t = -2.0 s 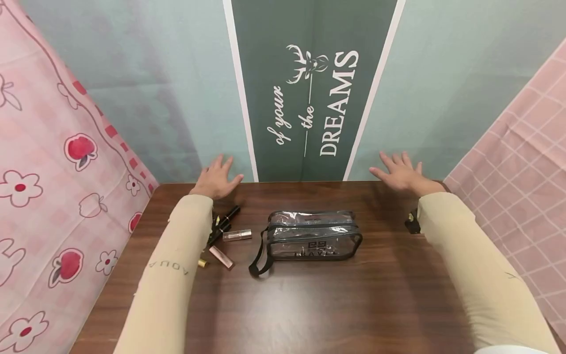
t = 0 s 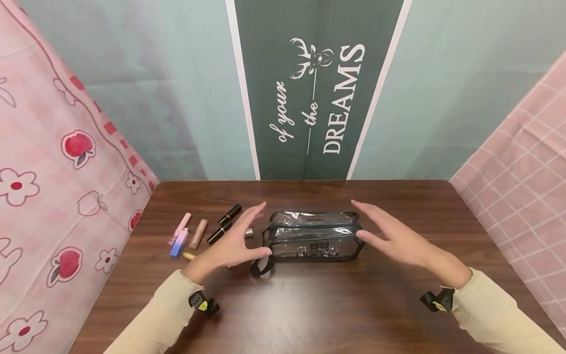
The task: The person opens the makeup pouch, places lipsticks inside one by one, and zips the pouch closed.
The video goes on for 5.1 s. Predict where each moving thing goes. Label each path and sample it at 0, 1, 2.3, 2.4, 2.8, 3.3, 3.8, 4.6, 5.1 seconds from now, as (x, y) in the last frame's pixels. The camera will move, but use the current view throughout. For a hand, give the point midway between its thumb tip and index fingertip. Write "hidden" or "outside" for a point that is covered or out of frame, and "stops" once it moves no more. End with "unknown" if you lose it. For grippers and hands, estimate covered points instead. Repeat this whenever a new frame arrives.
clear makeup pouch with black trim: (315, 236) (315, 236) (310, 232) (310, 232) (312, 230) (310, 226) (312, 226) stops
left hand: (272, 228) (281, 233) (278, 233) (278, 233) (279, 231) (277, 226) (281, 223) (287, 219) (289, 220)
right hand: (361, 219) (358, 225) (355, 228) (355, 229) (359, 229) (356, 219) (332, 206) (284, 213) (290, 218)

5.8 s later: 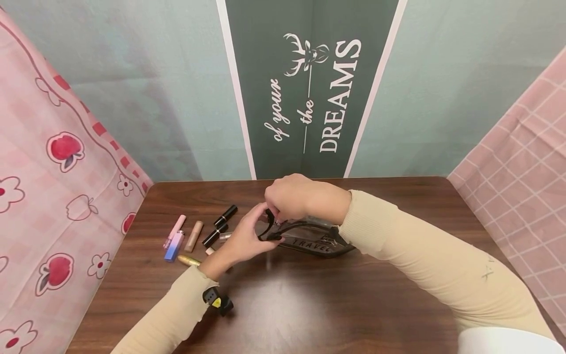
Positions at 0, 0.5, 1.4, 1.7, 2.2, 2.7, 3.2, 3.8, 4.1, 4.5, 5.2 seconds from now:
left hand: (287, 224) (286, 227) (285, 227) (285, 226) (285, 223) (283, 225) (281, 227) (278, 229) (277, 230) (277, 232) (276, 235)
right hand: (287, 221) (287, 224) (287, 217) (285, 216) (284, 216) (281, 214) (282, 210) (286, 208) (288, 207) (292, 208) (295, 211)

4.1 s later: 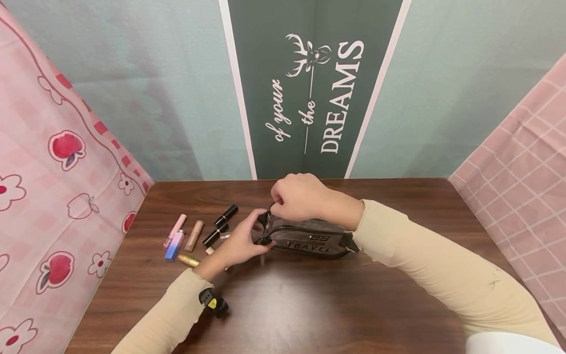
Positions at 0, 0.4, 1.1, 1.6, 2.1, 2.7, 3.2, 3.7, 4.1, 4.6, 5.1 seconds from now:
left hand: (278, 230) (277, 232) (277, 235) (277, 236) (275, 237) (279, 231) (290, 221) stops
right hand: (289, 208) (292, 209) (296, 211) (297, 214) (309, 216) (307, 219) (304, 222) (306, 221) (309, 220) (312, 217) (325, 215)

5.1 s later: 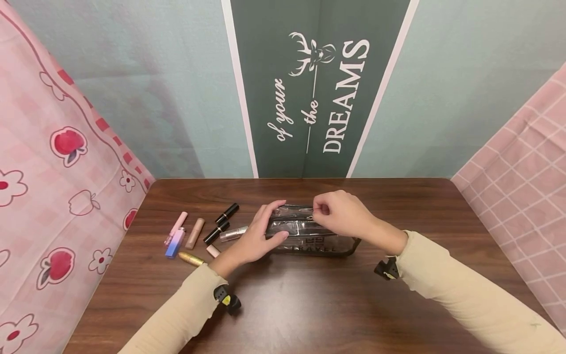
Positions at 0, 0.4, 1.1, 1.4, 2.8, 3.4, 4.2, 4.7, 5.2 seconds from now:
right hand: (326, 217) (329, 219) (344, 220) (352, 221) (375, 221) (377, 223) (374, 231) (367, 238) (367, 234)

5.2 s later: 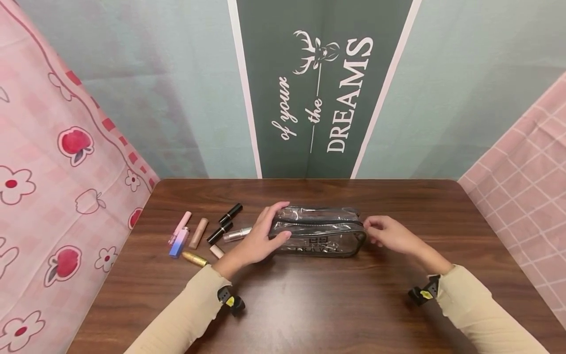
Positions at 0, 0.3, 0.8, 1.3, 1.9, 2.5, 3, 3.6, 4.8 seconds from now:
left hand: (295, 219) (295, 218) (296, 218) (296, 218) (296, 218) (295, 218) (295, 218) (295, 219) (280, 206)
right hand: (372, 232) (377, 217) (370, 215) (355, 218) (352, 219) stops

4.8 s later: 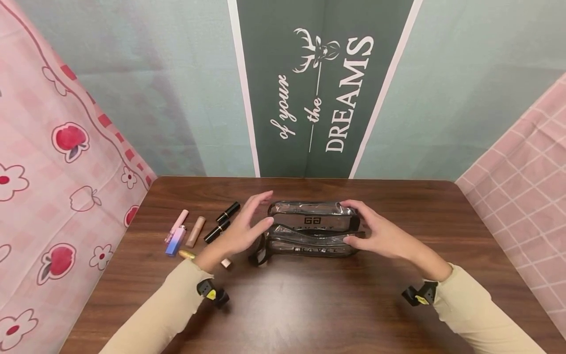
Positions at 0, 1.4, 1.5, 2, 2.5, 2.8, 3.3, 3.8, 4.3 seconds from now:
slim pink lipstick tube: (177, 225) (177, 225) (177, 225) (179, 224) (179, 224) (181, 223) (181, 222) (177, 218) (172, 210)
left hand: (278, 206) (168, 218) (170, 221) (173, 231) (173, 232) (173, 234) (173, 232) (166, 227) (161, 218)

